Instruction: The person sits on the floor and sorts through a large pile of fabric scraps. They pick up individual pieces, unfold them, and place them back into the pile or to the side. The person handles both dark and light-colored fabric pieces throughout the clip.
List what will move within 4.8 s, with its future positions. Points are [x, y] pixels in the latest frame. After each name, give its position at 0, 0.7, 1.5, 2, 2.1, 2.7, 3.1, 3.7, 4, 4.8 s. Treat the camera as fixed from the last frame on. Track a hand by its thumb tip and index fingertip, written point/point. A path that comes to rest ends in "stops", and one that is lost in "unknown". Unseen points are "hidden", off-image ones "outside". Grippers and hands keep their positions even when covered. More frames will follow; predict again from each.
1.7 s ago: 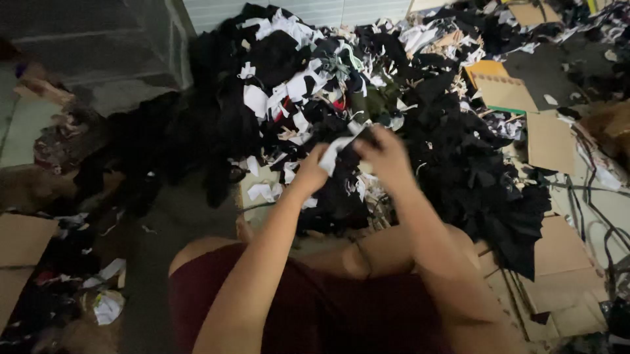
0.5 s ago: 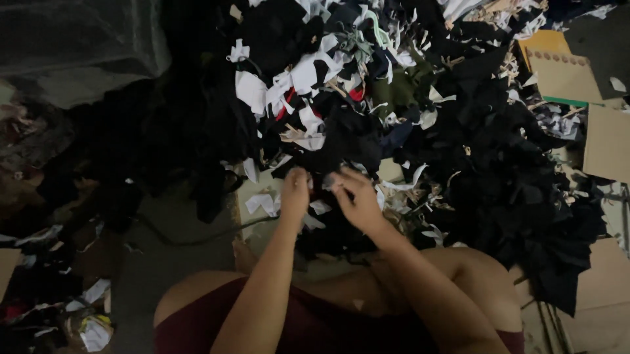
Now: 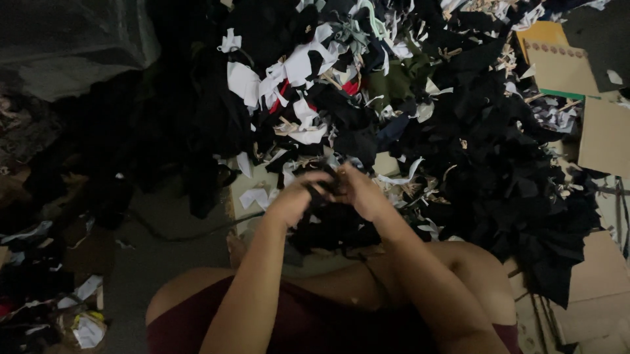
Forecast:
small pale grey fabric scrap: hidden hidden [326, 182] [337, 174] [337, 175] [334, 171] [332, 167] stops
left hand: [328, 190]/[331, 178] [310, 198]/[314, 176] [334, 186]/[328, 169] [311, 185]/[301, 166] [314, 188]/[306, 175] [312, 187]/[304, 171] [322, 193]/[306, 177] [319, 196]/[316, 194] [308, 192]/[310, 196] [331, 196]/[315, 165]
right hand: [344, 164]/[331, 173] [326, 212]/[329, 190] [340, 181]/[348, 169] [351, 187]/[357, 172] [352, 188]/[353, 173] [362, 174]/[364, 173] [351, 173]/[352, 165] [341, 205]/[344, 198] [342, 215]/[353, 207] [339, 194]/[340, 175]

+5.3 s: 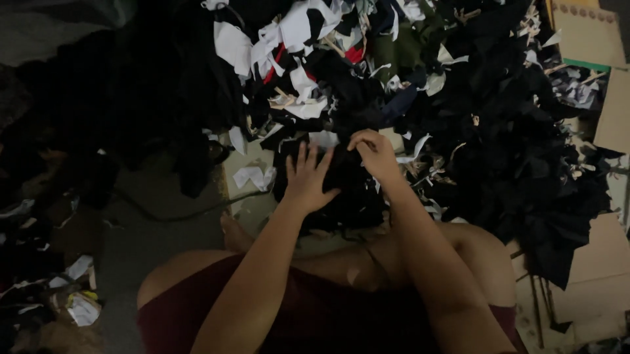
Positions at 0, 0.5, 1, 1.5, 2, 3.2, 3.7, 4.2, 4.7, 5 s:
left hand: [339, 190]/[331, 146] [332, 178]/[329, 174] [331, 177]/[328, 170] [322, 164]/[327, 137] [328, 163]/[339, 163] [327, 168]/[338, 165] [305, 134]/[315, 145] [327, 168]/[333, 162] [339, 175]/[319, 152] [325, 178]/[323, 154]
right hand: [359, 140]/[348, 144] [353, 129]/[355, 140] [394, 116]/[371, 116] [334, 171]/[336, 162] [347, 128]/[350, 138] [333, 143]/[331, 138] [325, 163]/[319, 165] [369, 125]/[356, 138] [349, 180]/[355, 155] [347, 173]/[345, 162]

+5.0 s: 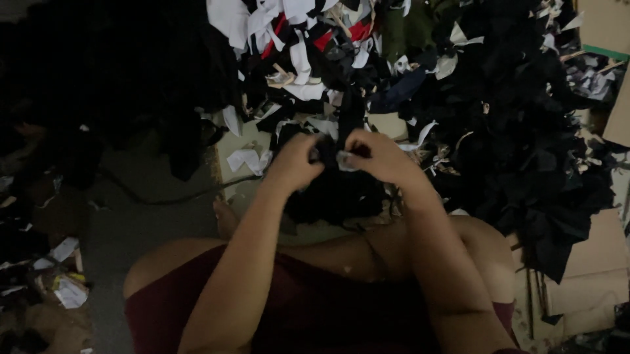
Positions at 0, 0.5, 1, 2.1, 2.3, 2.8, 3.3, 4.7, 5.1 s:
black fabric piece: [351, 110] [351, 110] [372, 96] [334, 130] [330, 138] [332, 135] [336, 140] [328, 144] [329, 140]
left hand: [322, 164]/[321, 138] [316, 161]/[313, 156] [320, 160]/[308, 144] [305, 147]/[299, 125] [308, 161]/[303, 147] [316, 153]/[315, 125] [326, 161]/[322, 131] [313, 164]/[303, 143] [319, 150]/[314, 130]
right hand: [346, 160]/[344, 147] [346, 118]/[343, 114] [443, 100]/[420, 107] [346, 146]/[359, 126] [349, 158]/[351, 127] [349, 129]/[350, 123] [345, 161]/[350, 127] [350, 179]/[343, 154] [338, 160]/[336, 135]

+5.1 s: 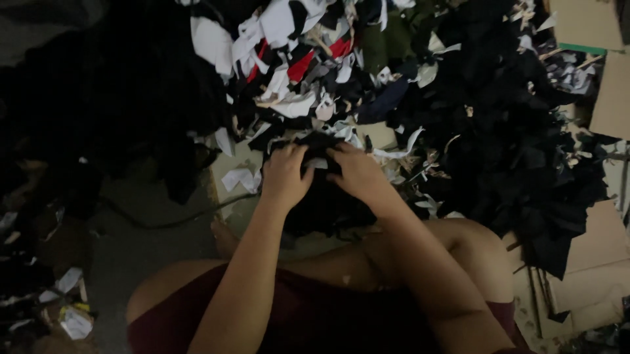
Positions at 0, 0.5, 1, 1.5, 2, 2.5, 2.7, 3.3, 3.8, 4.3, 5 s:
olive green fabric piece: [388, 41] [388, 41] [388, 41] [388, 41] [388, 41] [388, 41] [388, 41] [388, 41] [393, 52] [368, 176] [360, 172]
black fabric piece: [319, 157] [340, 162] [340, 162] [340, 162] [340, 162] [340, 162] [340, 162] [340, 162] [340, 162] hidden hidden
left hand: [312, 167]/[306, 148] [317, 200]/[300, 150] [318, 210]/[306, 158] [318, 208]/[306, 157] [325, 198]/[314, 157] [327, 194]/[314, 157] [329, 158]/[311, 156] [372, 57]/[366, 17] [382, 76]/[374, 72] [348, 203]/[342, 192] [342, 215]/[334, 205]
right hand: [331, 175]/[328, 151] [339, 198]/[320, 148] [340, 198]/[319, 156] [334, 191]/[318, 155] [331, 192]/[321, 153] [335, 188]/[323, 152] [334, 176]/[340, 140] [367, 115]/[383, 85] [402, 102]/[396, 94] [374, 154]/[362, 158] [379, 145]/[381, 127]

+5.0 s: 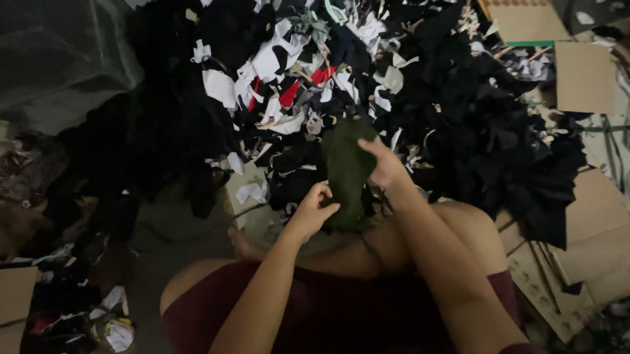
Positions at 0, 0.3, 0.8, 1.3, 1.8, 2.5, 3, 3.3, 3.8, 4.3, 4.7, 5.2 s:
olive green fabric piece: [348, 169] [344, 175] [340, 180] [336, 181] [330, 182] [326, 183] [331, 179] [334, 176] [323, 171] stops
left hand: [336, 206]/[329, 198] [319, 212]/[327, 199] [336, 215]/[345, 186] [324, 188]/[313, 181] [318, 173]/[310, 174] [296, 162]/[288, 171] [326, 188]/[311, 159] [334, 198]/[316, 162] [336, 200]/[316, 163] [325, 199]/[312, 167] [311, 189]/[303, 166] [316, 192]/[304, 169]
right hand: [357, 141]/[359, 128] [359, 131]/[363, 110] [339, 146]/[343, 131] [342, 154]/[337, 134] [332, 170]/[321, 134] [326, 176]/[339, 159] [337, 164]/[345, 142] [340, 162]/[346, 140] [357, 138]/[358, 131] [315, 183]/[313, 156] [312, 184]/[308, 157] [310, 183]/[312, 154]

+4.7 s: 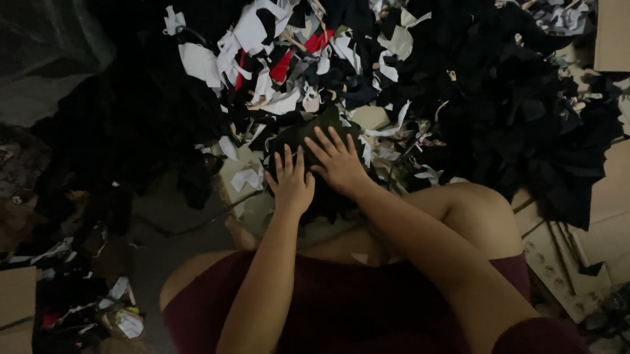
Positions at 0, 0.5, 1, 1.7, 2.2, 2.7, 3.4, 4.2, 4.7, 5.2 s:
large black fabric scrap: hidden hidden [428, 76] [428, 76] [428, 76] [428, 76] [424, 72] [418, 78] [403, 84] [389, 99]
left hand: [309, 174]/[300, 149] [315, 175]/[301, 151] [312, 178]/[300, 151] [307, 172]/[300, 145] [356, 144]/[346, 117] [417, 84]/[442, 47] [398, 109]/[399, 107] [383, 120]/[389, 91] [368, 167]/[366, 137] [354, 175]/[348, 151]
right hand: [310, 168]/[304, 138] [308, 167]/[308, 135] [310, 175]/[313, 141] [309, 166]/[311, 136] [401, 82]/[418, 51] [433, 86]/[459, 65] [437, 88]/[454, 61] [460, 48]/[470, 50] [436, 105]/[445, 104] [415, 110]/[435, 94]

